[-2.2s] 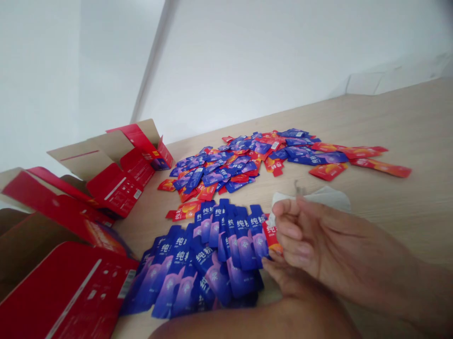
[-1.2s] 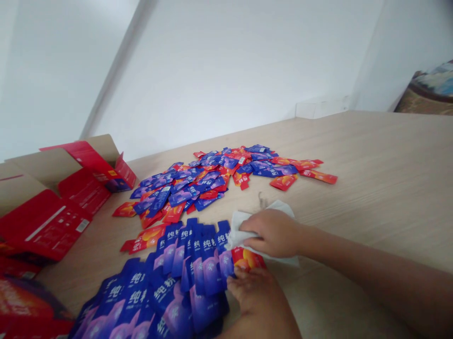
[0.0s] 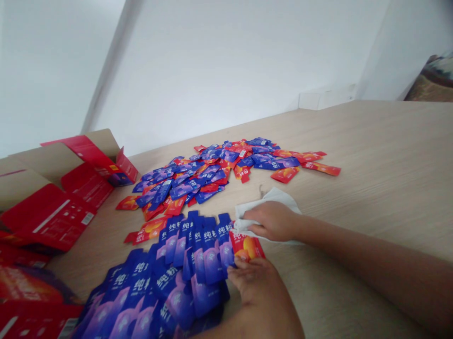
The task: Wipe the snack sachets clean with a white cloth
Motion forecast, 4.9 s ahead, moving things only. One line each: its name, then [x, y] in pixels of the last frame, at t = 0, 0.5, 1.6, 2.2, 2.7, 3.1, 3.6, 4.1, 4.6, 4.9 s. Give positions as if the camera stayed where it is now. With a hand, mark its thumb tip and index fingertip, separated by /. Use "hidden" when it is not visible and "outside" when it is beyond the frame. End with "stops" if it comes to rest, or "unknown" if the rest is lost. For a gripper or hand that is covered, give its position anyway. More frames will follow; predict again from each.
white cloth: [268, 213] [267, 216] [264, 216] [259, 217] [259, 220] [264, 214] [266, 212] [267, 213] [266, 214] [258, 217]
left hand: [263, 272]/[252, 262] [274, 273]/[263, 256] unknown
right hand: [250, 230]/[251, 227] [248, 233]/[248, 229] [249, 231]/[251, 228] [248, 241]/[249, 237] [248, 245]/[249, 240] [248, 228]/[250, 225] [248, 225]/[250, 221] [247, 225]/[250, 220] [247, 229]/[249, 224] [247, 243]/[247, 236]

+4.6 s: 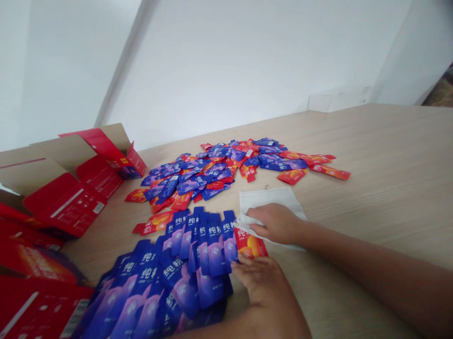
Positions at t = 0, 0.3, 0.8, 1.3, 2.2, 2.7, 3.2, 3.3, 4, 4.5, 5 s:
right hand: [252, 227]/[253, 222] [251, 240]/[251, 234] [251, 234]/[253, 229] [252, 233]/[253, 228] [252, 225]/[254, 220] [251, 226]/[253, 220] [252, 224]/[253, 218] [252, 222]/[253, 216] [251, 234]/[251, 227] stops

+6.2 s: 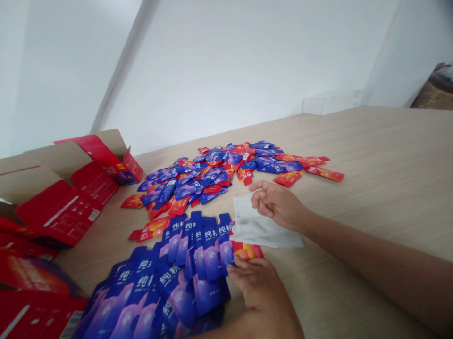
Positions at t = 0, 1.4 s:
right hand: [263, 203]/[253, 191] [251, 220]/[235, 215]

